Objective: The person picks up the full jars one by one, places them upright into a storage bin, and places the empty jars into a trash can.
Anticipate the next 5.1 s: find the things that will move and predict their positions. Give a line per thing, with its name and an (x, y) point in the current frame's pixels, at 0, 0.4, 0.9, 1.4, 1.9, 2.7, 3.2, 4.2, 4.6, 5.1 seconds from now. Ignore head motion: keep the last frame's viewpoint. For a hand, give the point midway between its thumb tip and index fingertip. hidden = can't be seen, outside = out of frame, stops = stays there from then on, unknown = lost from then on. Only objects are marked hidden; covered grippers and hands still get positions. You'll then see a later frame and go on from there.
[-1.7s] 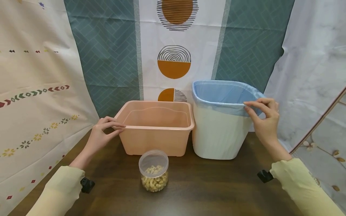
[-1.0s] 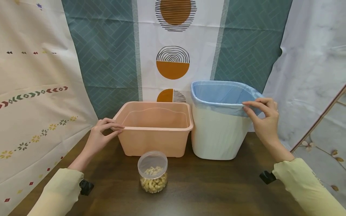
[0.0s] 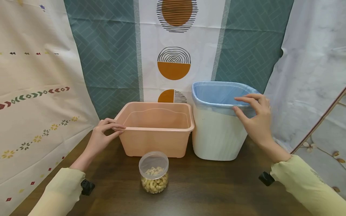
clear jar of cashews: (154, 173) (154, 173) (154, 173) (154, 173) (154, 173) (155, 173) (158, 168) (159, 145) (162, 135) (162, 122)
right hand: (234, 104) (201, 108) (159, 130) (141, 154) (138, 171) (148, 174) (152, 169) (149, 142) (151, 132) (153, 117)

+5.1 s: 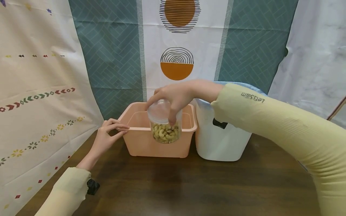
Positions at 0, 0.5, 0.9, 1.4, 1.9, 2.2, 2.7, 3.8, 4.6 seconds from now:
clear jar of cashews: (164, 122) (166, 112) (168, 103) (169, 98) (171, 107) (171, 112) (172, 118) (174, 122) (173, 124)
right hand: (155, 117) (158, 108) (161, 99) (161, 94) (163, 103) (164, 109) (165, 116) (169, 121) (168, 123)

